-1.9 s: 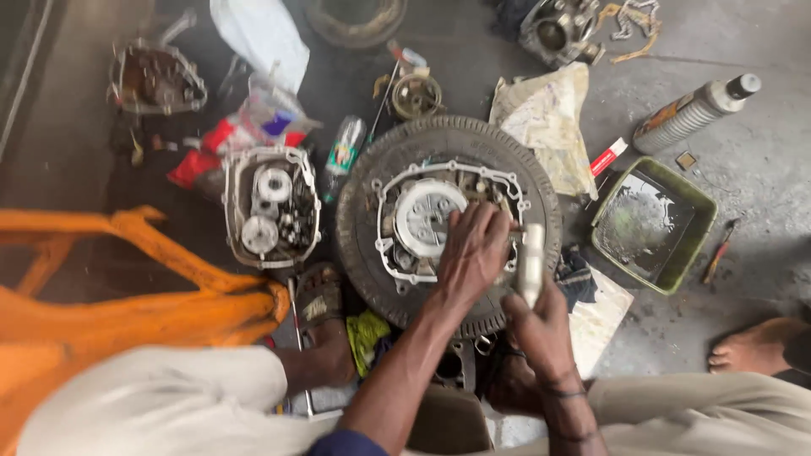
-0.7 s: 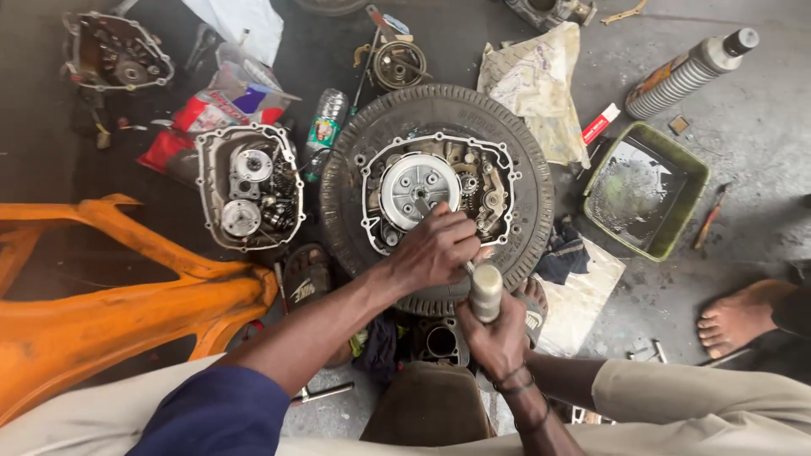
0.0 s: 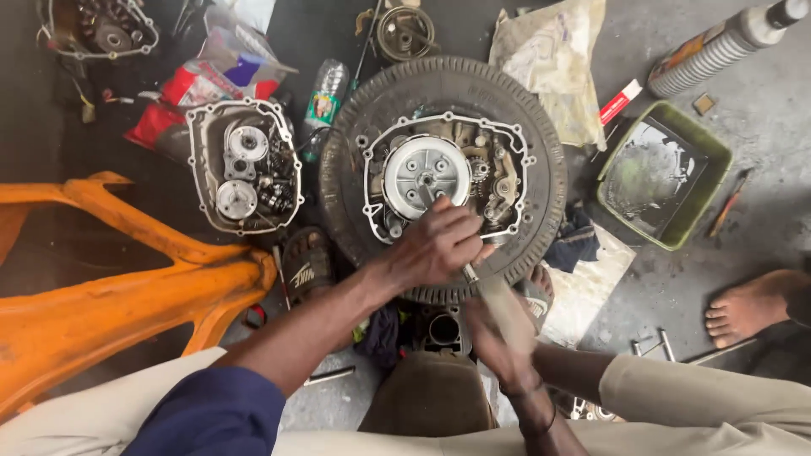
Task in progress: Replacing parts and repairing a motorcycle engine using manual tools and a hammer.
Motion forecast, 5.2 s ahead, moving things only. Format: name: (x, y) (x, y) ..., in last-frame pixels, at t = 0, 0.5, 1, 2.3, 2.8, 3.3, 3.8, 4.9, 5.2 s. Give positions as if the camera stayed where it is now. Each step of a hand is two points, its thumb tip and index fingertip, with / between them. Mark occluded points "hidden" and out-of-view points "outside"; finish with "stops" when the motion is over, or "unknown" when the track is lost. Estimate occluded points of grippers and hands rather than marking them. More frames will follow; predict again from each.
cylindrical steel hammer bar: (506, 314) (485, 323) (532, 310) (551, 272) (504, 270) (536, 288) (552, 278) (669, 219) (531, 232)
thin steel chisel: (450, 237) (452, 248) (459, 255) (471, 225) (462, 213) (470, 231) (466, 224) (480, 189) (475, 197)
left hand: (488, 253)/(465, 250) (483, 265)/(464, 260) (495, 265)/(483, 256) (509, 223)/(495, 225) (495, 222)/(497, 219) (504, 230)/(490, 230) (508, 231)/(490, 228) (519, 181)/(508, 185) (514, 192)/(508, 194)
right hand: (482, 308)/(488, 308) (468, 315)/(474, 307) (487, 302)/(491, 297) (520, 290)/(536, 271) (496, 297)/(496, 286) (493, 295)/(510, 272) (515, 293)/(534, 273) (620, 248)/(631, 221) (532, 264)/(534, 250)

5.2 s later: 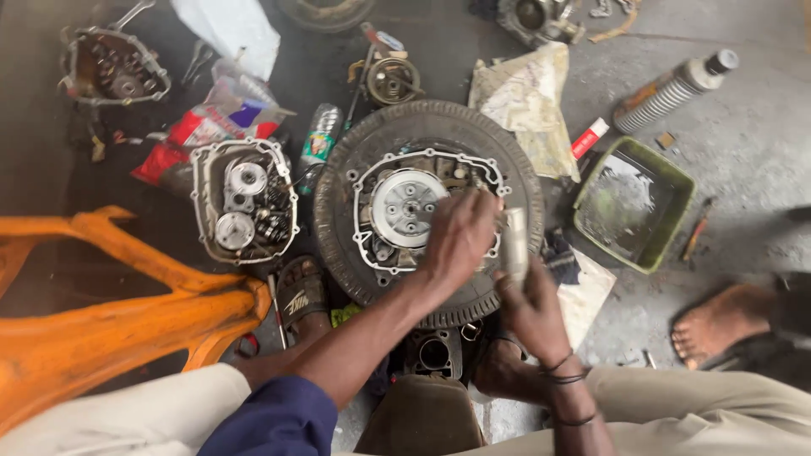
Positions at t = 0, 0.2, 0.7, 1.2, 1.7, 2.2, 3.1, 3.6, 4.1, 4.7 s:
cylindrical steel hammer bar: (516, 250) (620, 240) (661, 276) (672, 287) (673, 309) (664, 324) (541, 291) (556, 291) (533, 301) (588, 339)
thin steel chisel: (463, 218) (464, 223) (464, 236) (457, 238) (459, 240) (454, 236) (456, 240) (461, 249) (452, 248) (451, 251)
left hand: (498, 212)/(493, 214) (490, 214)/(488, 223) (495, 223)/(491, 230) (492, 227)/(486, 232) (483, 232)/(480, 239) (479, 230)/(474, 236) (484, 228)/(469, 232) (494, 242)/(487, 242) (489, 239)/(470, 246) (487, 243)/(466, 254)
right hand: (517, 279)/(519, 266) (569, 270)/(565, 275) (580, 300)/(579, 289) (602, 296)/(594, 304) (568, 306)/(555, 312) (554, 305)/(550, 295) (499, 303)/(523, 278) (512, 304)/(524, 296) (500, 314)/(512, 304) (514, 310)/(522, 313)

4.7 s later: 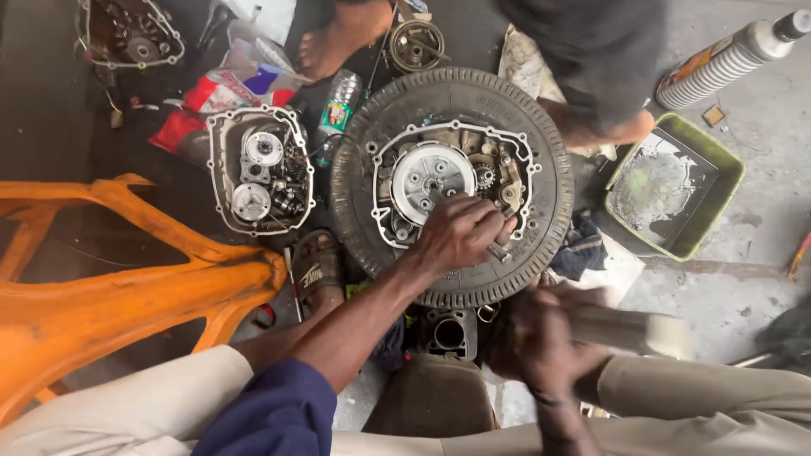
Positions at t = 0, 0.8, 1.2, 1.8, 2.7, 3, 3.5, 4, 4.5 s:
cylindrical steel hammer bar: (621, 329) (542, 316) (585, 266) (693, 290) (607, 285) (672, 270) (687, 285) (592, 293) (616, 251)
thin steel chisel: (473, 227) (467, 222) (489, 216) (491, 210) (480, 215) (480, 217) (480, 210) (475, 215) (497, 190)
left hand: (512, 220)/(488, 230) (510, 222)/(483, 232) (526, 219)/(520, 209) (527, 194)/(512, 205) (514, 201)/(505, 207) (510, 202)/(502, 209) (515, 206)/(504, 210) (515, 209)/(501, 212) (531, 201)/(527, 189)
right hand: (540, 294)/(549, 297) (502, 293)/(511, 293) (536, 281)/(544, 282) (595, 276)/(626, 257) (562, 272)/(587, 255) (586, 267)/(600, 256) (584, 267)/(584, 263) (533, 282)/(549, 267) (570, 265)/(587, 257)

